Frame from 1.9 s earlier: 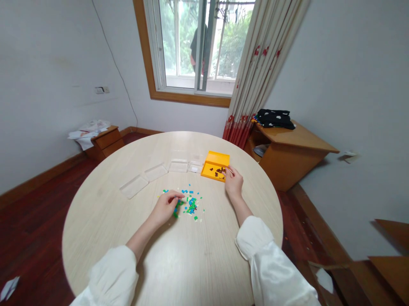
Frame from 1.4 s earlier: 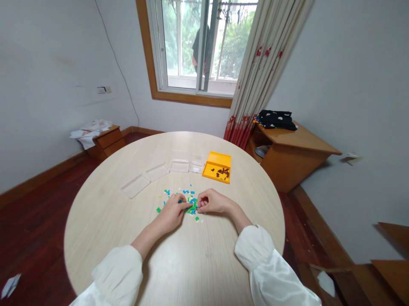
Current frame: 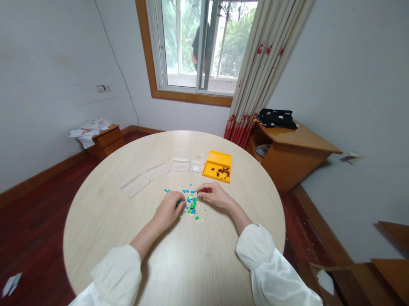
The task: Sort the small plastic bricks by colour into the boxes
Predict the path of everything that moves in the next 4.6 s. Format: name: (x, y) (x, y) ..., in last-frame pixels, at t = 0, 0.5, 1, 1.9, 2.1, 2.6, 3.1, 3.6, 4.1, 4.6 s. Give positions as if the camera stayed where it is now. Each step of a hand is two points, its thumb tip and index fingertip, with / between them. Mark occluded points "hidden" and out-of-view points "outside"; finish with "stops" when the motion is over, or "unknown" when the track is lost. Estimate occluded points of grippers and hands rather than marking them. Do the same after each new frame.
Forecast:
left hand: (184, 201)/(185, 203) (184, 200)/(184, 202) (186, 197)/(181, 195) (168, 197)/(166, 199) (167, 209)/(160, 210) (166, 208)/(163, 209) (181, 206)/(178, 206) (176, 197)/(173, 200) (173, 203)/(174, 206) (174, 206)/(176, 209)
right hand: (197, 195)/(195, 193) (223, 171)/(222, 168) (193, 190)/(191, 187) (216, 173)/(217, 172) (223, 172)/(224, 169) (222, 172)/(221, 168) (182, 201)/(178, 197) (184, 199)/(182, 197) (214, 173)/(212, 174) (225, 170)/(226, 165)

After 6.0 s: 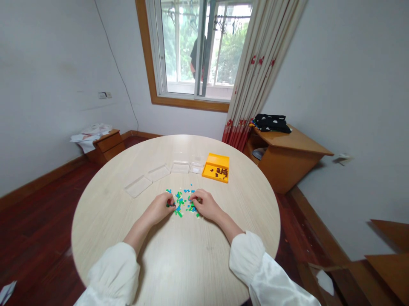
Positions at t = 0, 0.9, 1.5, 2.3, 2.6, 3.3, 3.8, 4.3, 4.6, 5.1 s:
left hand: (174, 207)/(173, 206) (173, 206)/(177, 207) (175, 204)/(178, 206) (187, 200)/(187, 201) (186, 198)/(188, 199) (185, 195)/(184, 196) (182, 193)/(179, 198) (186, 195)/(180, 204) (183, 192)/(173, 204) (188, 205)/(193, 206)
right hand: (194, 200)/(189, 202) (194, 201)/(188, 203) (193, 201)/(188, 203) (184, 203)/(180, 202) (187, 199)/(184, 199) (214, 175)/(213, 173) (202, 184)/(198, 181) (186, 197)/(184, 199) (205, 176)/(205, 184) (227, 169)/(220, 172)

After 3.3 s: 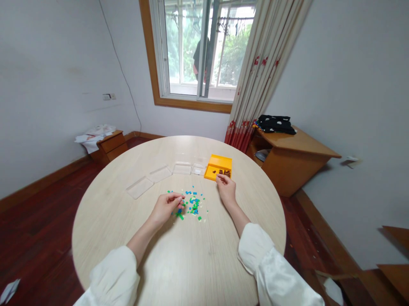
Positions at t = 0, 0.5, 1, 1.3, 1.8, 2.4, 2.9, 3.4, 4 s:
left hand: (186, 198)/(185, 199) (183, 196)/(180, 201) (187, 198)/(181, 207) (184, 195)/(174, 207) (189, 208)/(194, 209) (182, 205)/(186, 200) (181, 206)/(183, 208) (173, 203)/(180, 201) (176, 202)/(180, 202)
right hand: (217, 177)/(216, 175) (203, 186)/(200, 184) (187, 200)/(185, 202) (207, 179)/(207, 186) (229, 172)/(223, 174) (198, 213)/(195, 211) (196, 206)/(195, 207) (200, 213)/(193, 211) (197, 203)/(195, 206)

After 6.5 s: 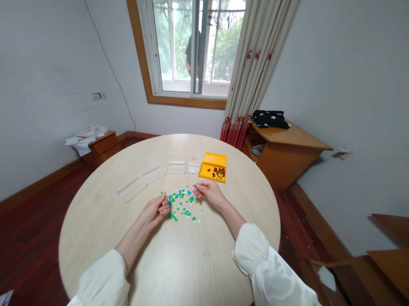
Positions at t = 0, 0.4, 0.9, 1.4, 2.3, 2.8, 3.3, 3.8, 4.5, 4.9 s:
yellow hinged plastic box: (213, 167) (213, 167) (213, 167) (213, 167) (213, 167) (213, 167) (212, 167) (218, 187) (219, 196) (219, 196)
left hand: (168, 193)/(166, 199) (165, 189)/(155, 203) (164, 190)/(156, 202) (174, 197)/(168, 204) (178, 200)/(178, 211) (174, 197)/(180, 201) (172, 195)/(173, 202) (180, 200)/(178, 210) (202, 219)/(207, 217) (201, 219)/(207, 217)
right hand: (195, 186)/(194, 187) (216, 171)/(218, 174) (223, 169)/(224, 168) (194, 188)/(191, 186) (180, 201)/(177, 203) (213, 169)/(210, 169) (216, 183)/(213, 178) (226, 218)/(219, 205) (218, 205)/(214, 205) (221, 208)/(218, 211)

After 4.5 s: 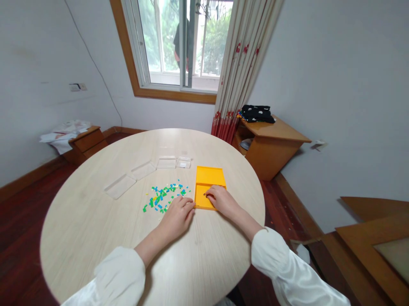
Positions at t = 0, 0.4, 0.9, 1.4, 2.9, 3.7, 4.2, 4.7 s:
right hand: (208, 196)/(205, 197) (211, 199)/(209, 202) (212, 202)/(210, 206) (211, 199)/(208, 203) (212, 199)/(208, 197) (207, 192)/(204, 194) (206, 196)/(204, 198) (205, 196)/(204, 200)

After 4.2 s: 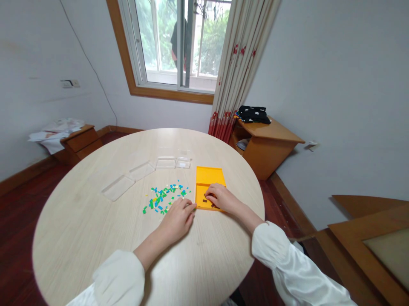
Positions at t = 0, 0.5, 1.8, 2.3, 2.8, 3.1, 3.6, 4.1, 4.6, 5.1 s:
yellow hinged plastic box: (211, 189) (211, 189) (211, 189) (211, 189) (211, 189) (211, 189) (211, 189) (220, 182) (218, 181) (217, 178)
right hand: (207, 196)/(205, 198) (207, 197)/(205, 201) (225, 198)/(213, 195) (227, 200)/(217, 202) (230, 199)/(225, 205) (222, 202)/(214, 199) (216, 210)/(214, 209) (223, 199)/(222, 204) (222, 196)/(222, 201) (221, 191)/(221, 196)

